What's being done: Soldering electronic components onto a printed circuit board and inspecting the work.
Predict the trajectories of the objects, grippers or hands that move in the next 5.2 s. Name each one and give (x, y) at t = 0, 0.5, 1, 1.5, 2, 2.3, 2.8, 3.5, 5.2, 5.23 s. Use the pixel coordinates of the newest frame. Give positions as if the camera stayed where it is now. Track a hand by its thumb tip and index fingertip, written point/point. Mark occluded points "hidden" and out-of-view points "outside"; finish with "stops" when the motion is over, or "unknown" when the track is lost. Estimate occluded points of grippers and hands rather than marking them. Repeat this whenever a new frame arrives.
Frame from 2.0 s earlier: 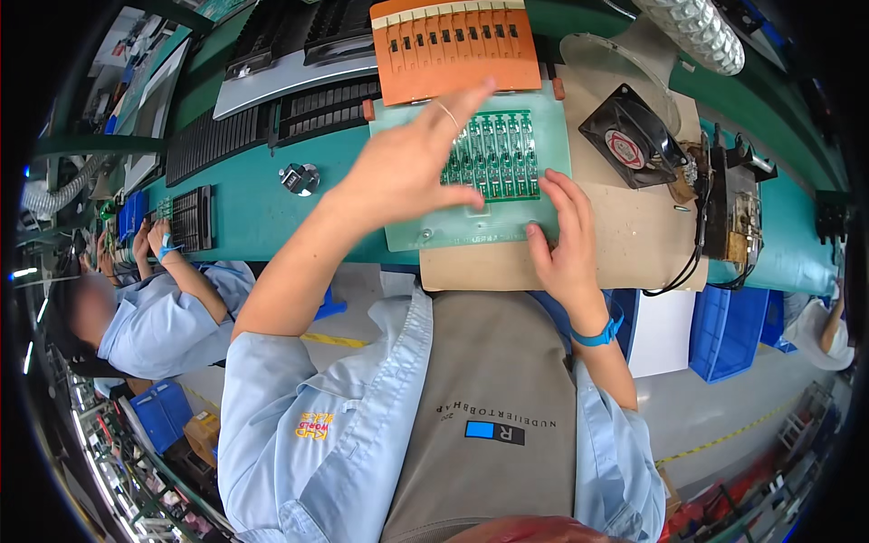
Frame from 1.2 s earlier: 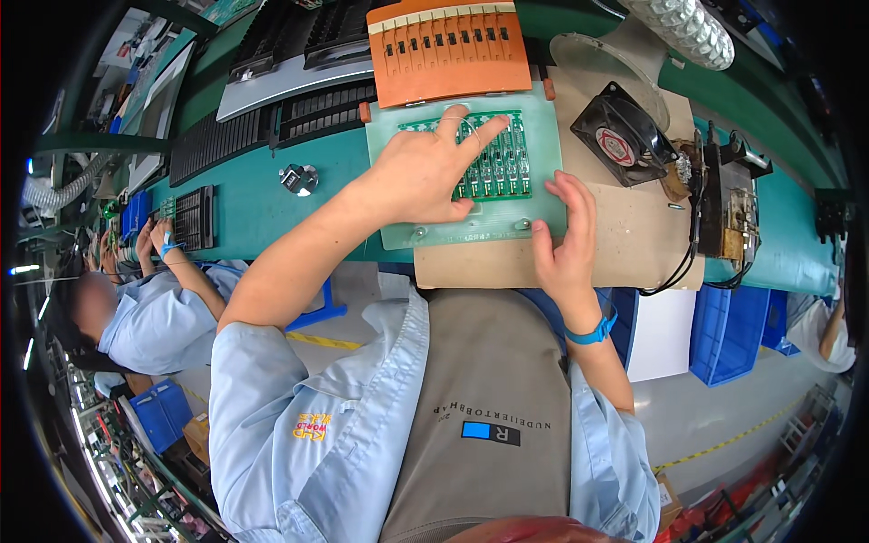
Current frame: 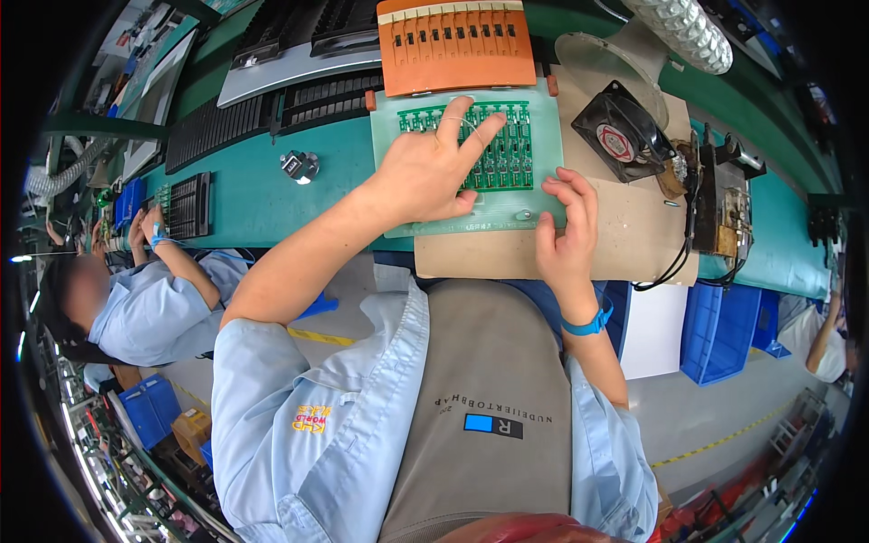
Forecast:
green circuit board panel: (468, 147) (471, 151) (343, 128) (320, 111) (340, 118) (319, 125) (202, 24) outside hidden hidden
left hand: (460, 186)/(496, 117) (463, 184)/(508, 124) (360, 184)/(353, 81) (260, 148)/(286, 118) (265, 145)/(298, 108) (251, 145)/(280, 116) (172, 49)/(173, 39) outside outside outside
right hand: (547, 217)/(546, 187) (543, 201)/(548, 160) (548, 203)/(549, 168) (544, 204)/(542, 176) (543, 207)/(543, 183) (541, 210)/(540, 189) (536, 210)/(531, 191) (516, 207)/(510, 188) (528, 211)/(521, 196) (526, 212)/(519, 197)

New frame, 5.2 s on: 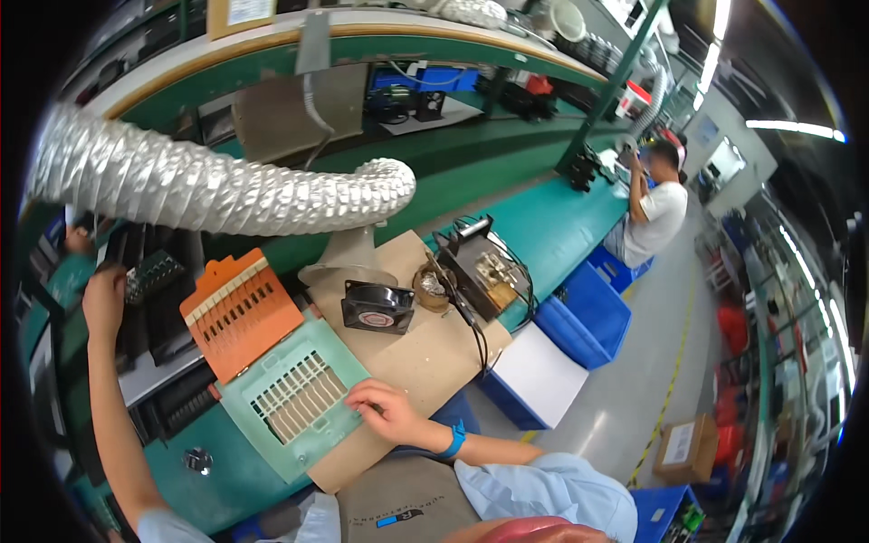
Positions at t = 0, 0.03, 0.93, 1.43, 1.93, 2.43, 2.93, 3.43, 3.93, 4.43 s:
green circuit board panel: (152, 276) (151, 275) (110, 360) (224, 489) (333, 439) (322, 411) (325, 394) (310, 402) (302, 404) (296, 417)
thin solder wire: hidden hidden hidden outside outside (278, 496) (253, 451) hidden hidden hidden
left hand: (119, 282)/(120, 275) (117, 279)/(120, 273) (78, 408)/(74, 395) (214, 535)/(218, 541) (321, 487)/(329, 486) (294, 465)/(287, 460) (284, 451)/(270, 430) (285, 447)/(282, 431) (273, 438)/(274, 428) (251, 439)/(254, 429)
right hand: (364, 404)/(352, 398) (363, 405)/(351, 400) (360, 416)/(345, 410) (369, 400)/(353, 385) (402, 431)/(394, 435) (380, 421)/(384, 431) (377, 410)/(380, 421) (361, 422)/(366, 433) (355, 434)/(358, 443) (376, 426)/(368, 434)

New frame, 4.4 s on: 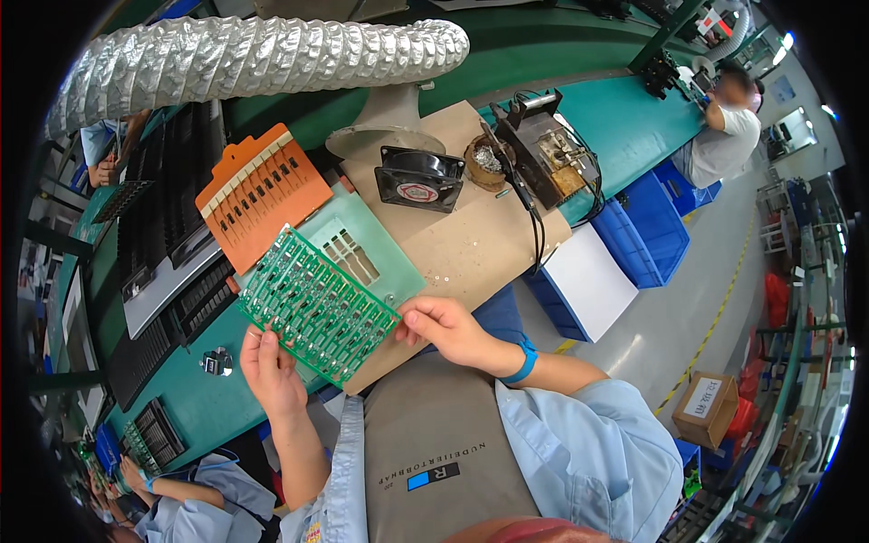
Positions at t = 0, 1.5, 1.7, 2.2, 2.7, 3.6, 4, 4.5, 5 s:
green circuit board panel: (318, 307) (373, 323) (366, 285) (336, 269) (326, 276) (329, 276) (326, 277) stops
thin solder wire: hidden hidden (222, 316) (263, 322) (263, 320) (267, 318) (264, 320) stops
left hand: (266, 335)/(270, 323) (274, 298)/(289, 290) (251, 320)/(260, 305) (291, 333)/(286, 317) stops
right hand: (405, 319)/(395, 328) (439, 297)/(434, 307) (433, 273)/(425, 284) (394, 258)/(389, 269) (394, 259)/(389, 271) (393, 266)/(394, 264) (392, 269)/(389, 259) (392, 273)/(382, 258) (390, 276)/(377, 256)

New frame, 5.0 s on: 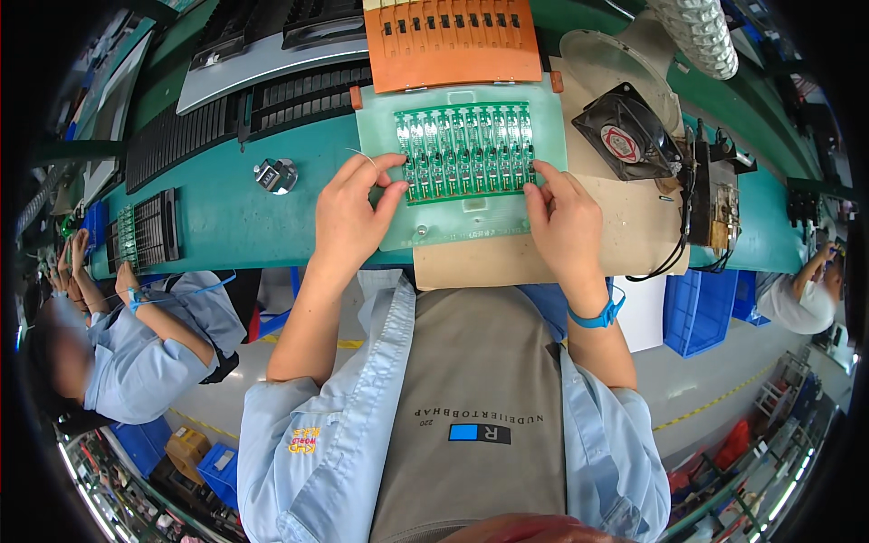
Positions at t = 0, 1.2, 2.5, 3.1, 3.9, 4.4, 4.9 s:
green circuit board panel: (466, 152) (462, 153) (457, 133) (452, 132) (461, 147) stops
thin solder wire: (364, 156) (377, 154) hidden hidden hidden outside outside
left hand: (396, 189)/(400, 163) (409, 182)/(412, 160) (446, 154)/(445, 146) unknown
right hand: (535, 193)/(536, 167) (515, 187)/(509, 163) (472, 148)/(481, 151) (467, 150)/(470, 149) (517, 203)/(515, 190) (555, 220)/(552, 209) (555, 222)/(550, 214)

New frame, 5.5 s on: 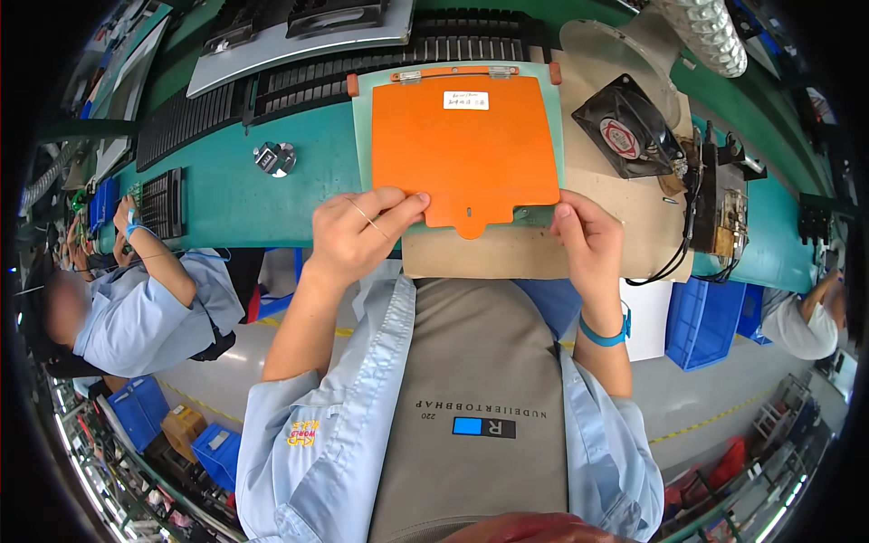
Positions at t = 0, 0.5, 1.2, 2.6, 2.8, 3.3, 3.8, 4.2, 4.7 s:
thin solder wire: (368, 220) (385, 201) hidden hidden hidden hidden hidden hidden hidden
left hand: (407, 205)/(418, 196) (416, 212)/(424, 199) (416, 198)/(410, 178) (387, 182)/(385, 175) (386, 182)/(389, 176) (386, 183)/(391, 178) (386, 185)/(389, 181) (387, 182)/(389, 177) (352, 172)/(342, 147)
right hand: (558, 212)/(549, 202) (547, 205)/(552, 203) (525, 207)/(535, 192) (421, 207)/(425, 191) (395, 209)/(400, 191) (409, 209)/(410, 197) (404, 206)/(403, 193) (401, 195)/(409, 184) (516, 187)/(536, 163)

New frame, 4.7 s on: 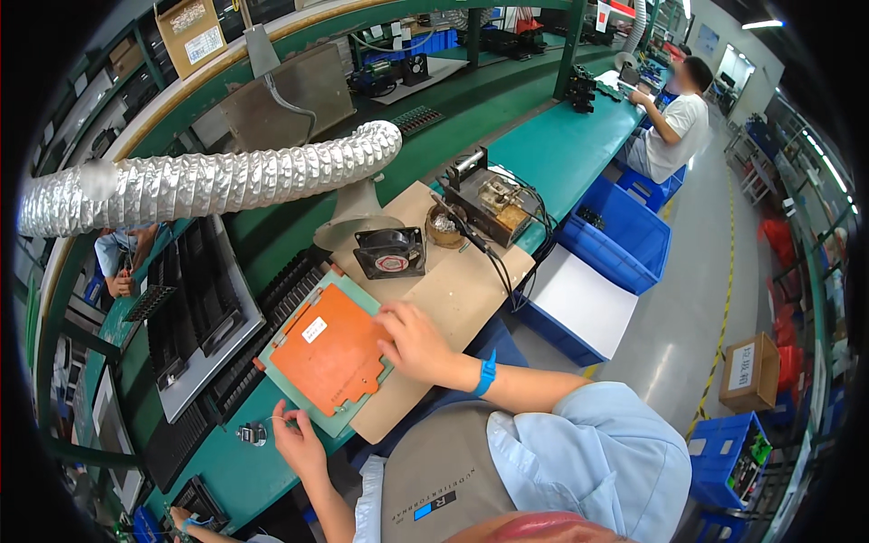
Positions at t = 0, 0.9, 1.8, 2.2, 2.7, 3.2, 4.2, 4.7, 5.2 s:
green circuit board panel: hidden hidden (377, 360) (353, 354) (349, 345) (339, 352) stops
green fixture with orange hinged lid: (331, 349) (302, 381) (383, 360) (354, 350) (351, 347) (349, 349) (341, 358) stops
thin solder wire: hidden hidden (317, 446) (319, 410) (313, 392) (297, 429) (390, 464) (380, 456) (351, 442)
left hand: (301, 414)/(285, 404) (286, 443)/(267, 428) (356, 436)/(338, 418) (346, 414)/(334, 401) (343, 406)/(332, 397) (341, 426)/(314, 407) (422, 435)/(407, 423) (401, 432)/(402, 431) (348, 443)/(346, 441)
right hand: (380, 344)/(373, 322) (369, 362)/(356, 317) (440, 305)/(401, 316) (402, 313)/(382, 308) (389, 307)/(375, 289) (398, 318)/(383, 297) (433, 418)/(439, 413) (429, 418)/(433, 415) (449, 351)/(448, 351)

